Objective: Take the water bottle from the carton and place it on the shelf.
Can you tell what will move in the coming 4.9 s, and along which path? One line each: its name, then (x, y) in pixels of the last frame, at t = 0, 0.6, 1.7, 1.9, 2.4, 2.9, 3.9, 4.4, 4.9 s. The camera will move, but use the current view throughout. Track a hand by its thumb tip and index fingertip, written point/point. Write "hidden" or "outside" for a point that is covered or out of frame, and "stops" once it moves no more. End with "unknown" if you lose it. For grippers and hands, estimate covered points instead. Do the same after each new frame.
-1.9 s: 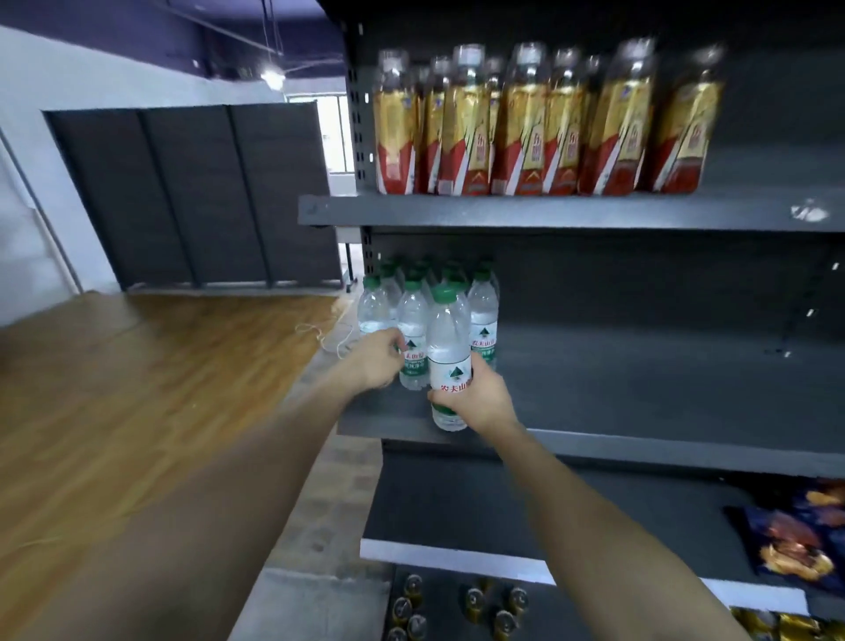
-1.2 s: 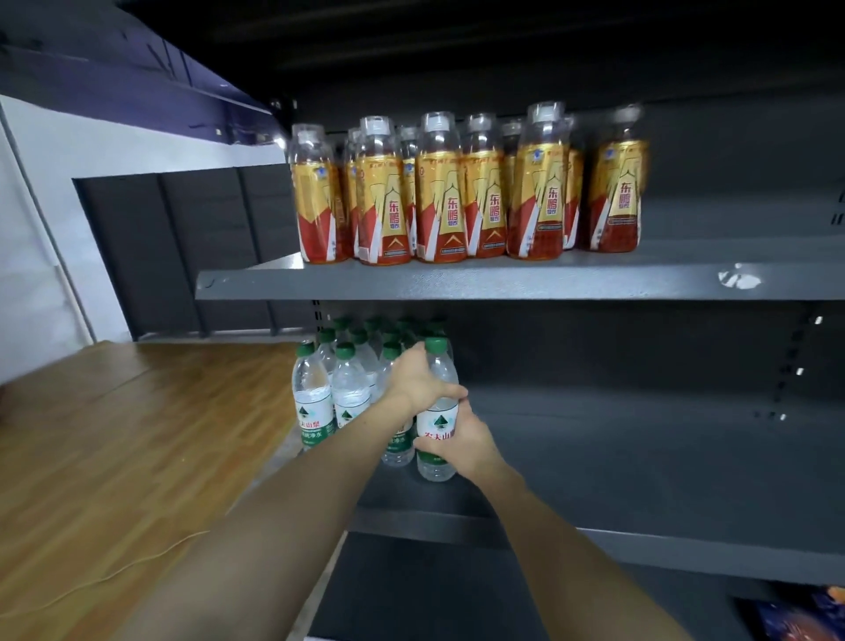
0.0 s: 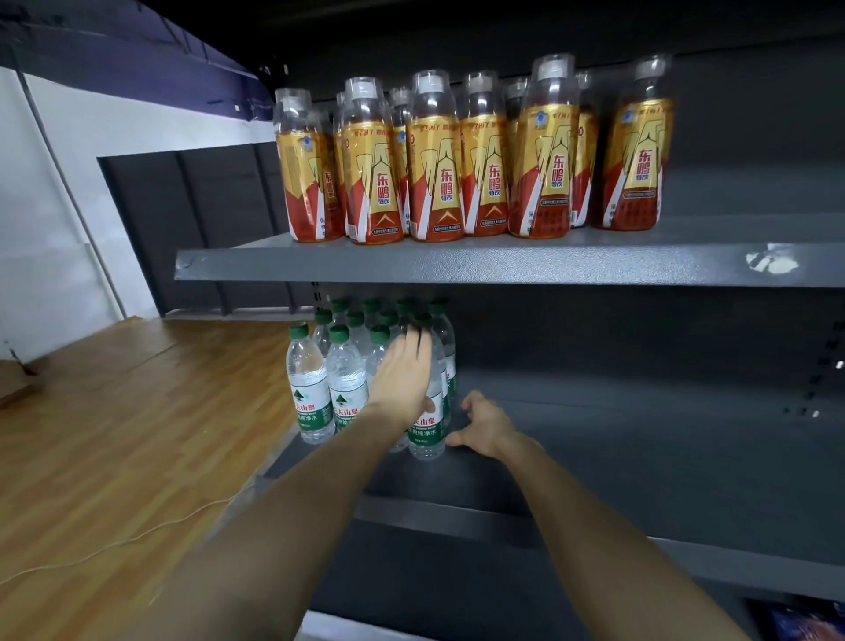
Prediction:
left hand: (435, 409)/(422, 329) (434, 403)/(423, 327) (325, 486)/(324, 458) (287, 571)/(289, 542) outside outside outside outside outside
right hand: (445, 441)/(461, 409) (446, 443)/(464, 412) (334, 543)/(366, 505) (301, 613)/(339, 564) outside outside outside outside outside

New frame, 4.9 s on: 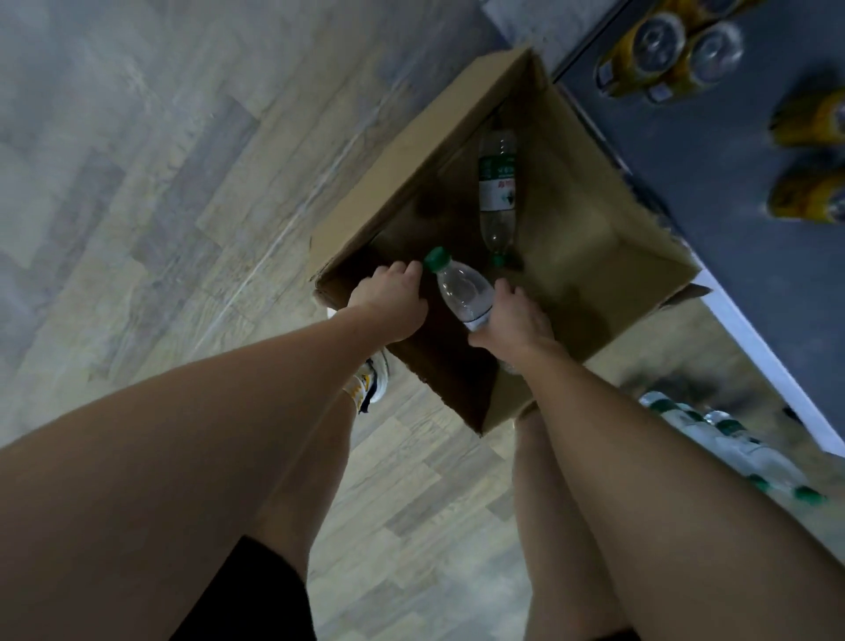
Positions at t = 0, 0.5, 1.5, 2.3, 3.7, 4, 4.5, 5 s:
green-capped water bottle: (473, 304) (557, 293) hidden hidden hidden hidden hidden hidden
left hand: (422, 294)/(416, 261) (462, 318)/(454, 229) unknown
right hand: (469, 338)/(494, 292) (508, 359)/(591, 258) unknown

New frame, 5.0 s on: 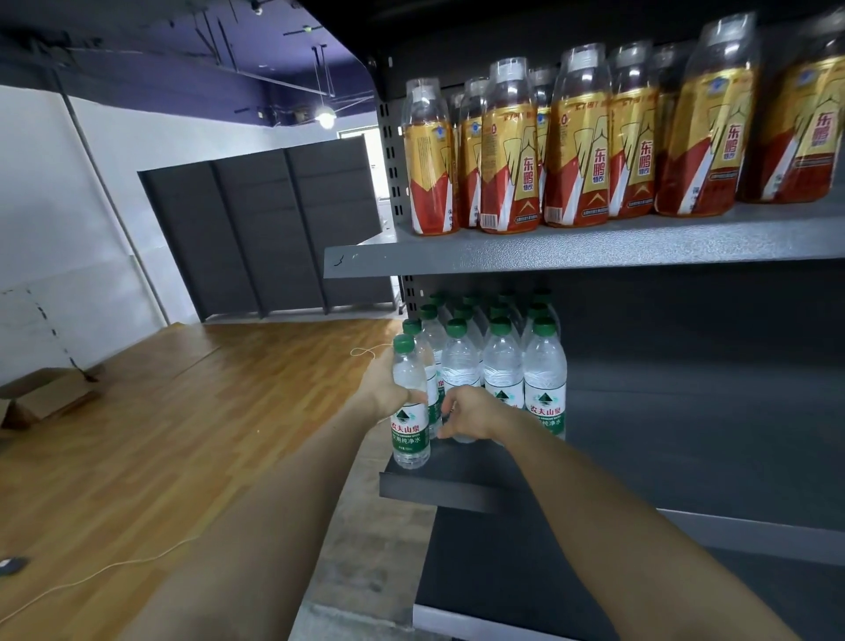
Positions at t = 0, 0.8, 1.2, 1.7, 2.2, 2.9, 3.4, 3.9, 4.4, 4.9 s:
left hand: (427, 401)/(410, 356) (425, 392)/(400, 353) (418, 404)/(392, 371) (373, 480)/(365, 483) outside outside outside outside outside outside
right hand: (434, 437)/(445, 419) (416, 420)/(441, 433) (441, 428)/(471, 444) (421, 479)/(436, 485) outside outside outside outside outside outside

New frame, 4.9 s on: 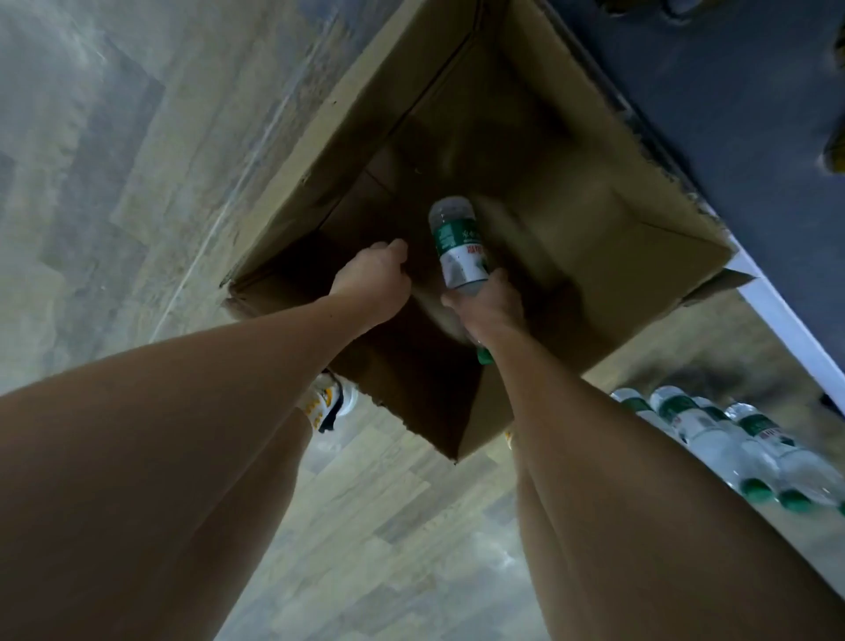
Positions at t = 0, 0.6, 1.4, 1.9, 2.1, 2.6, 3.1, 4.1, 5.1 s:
green-capped water bottle: (462, 266) (564, 542) hidden hidden hidden hidden hidden hidden hidden
left hand: (401, 268)/(404, 248) (410, 362)/(446, 265) unknown
right hand: (444, 291)/(484, 274) (479, 452)/(563, 385) unknown

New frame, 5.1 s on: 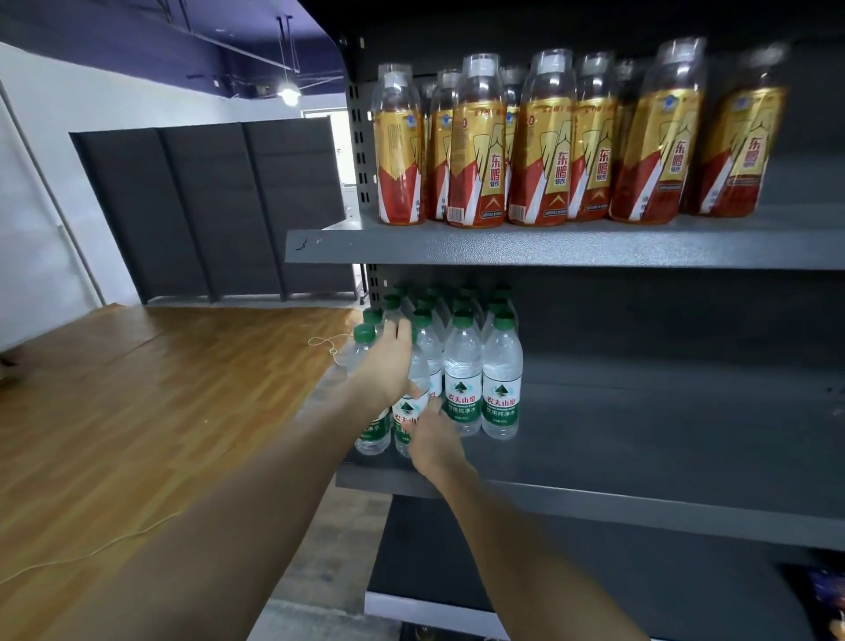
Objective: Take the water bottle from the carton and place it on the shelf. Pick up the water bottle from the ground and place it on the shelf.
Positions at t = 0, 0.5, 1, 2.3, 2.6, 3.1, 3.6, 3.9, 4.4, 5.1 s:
left hand: (418, 392)/(405, 328) (419, 388)/(411, 328) (409, 390)/(392, 326) outside outside outside outside outside outside outside
right hand: (417, 437)/(432, 405) (434, 433)/(440, 398) (426, 419)/(442, 404) outside outside outside outside outside outside outside

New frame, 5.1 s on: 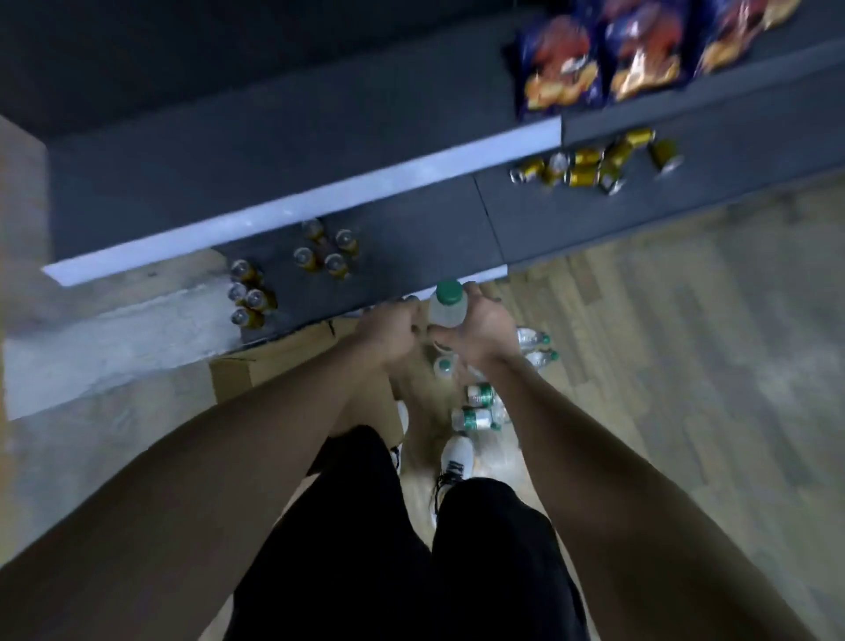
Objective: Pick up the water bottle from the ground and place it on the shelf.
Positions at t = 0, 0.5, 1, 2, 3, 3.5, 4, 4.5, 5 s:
green-capped water bottle: (449, 311) (168, 37) outside outside outside outside outside hidden hidden
left hand: (414, 329)/(410, 320) outside outside unknown
right hand: (425, 330)/(452, 302) (61, 39)/outside unknown

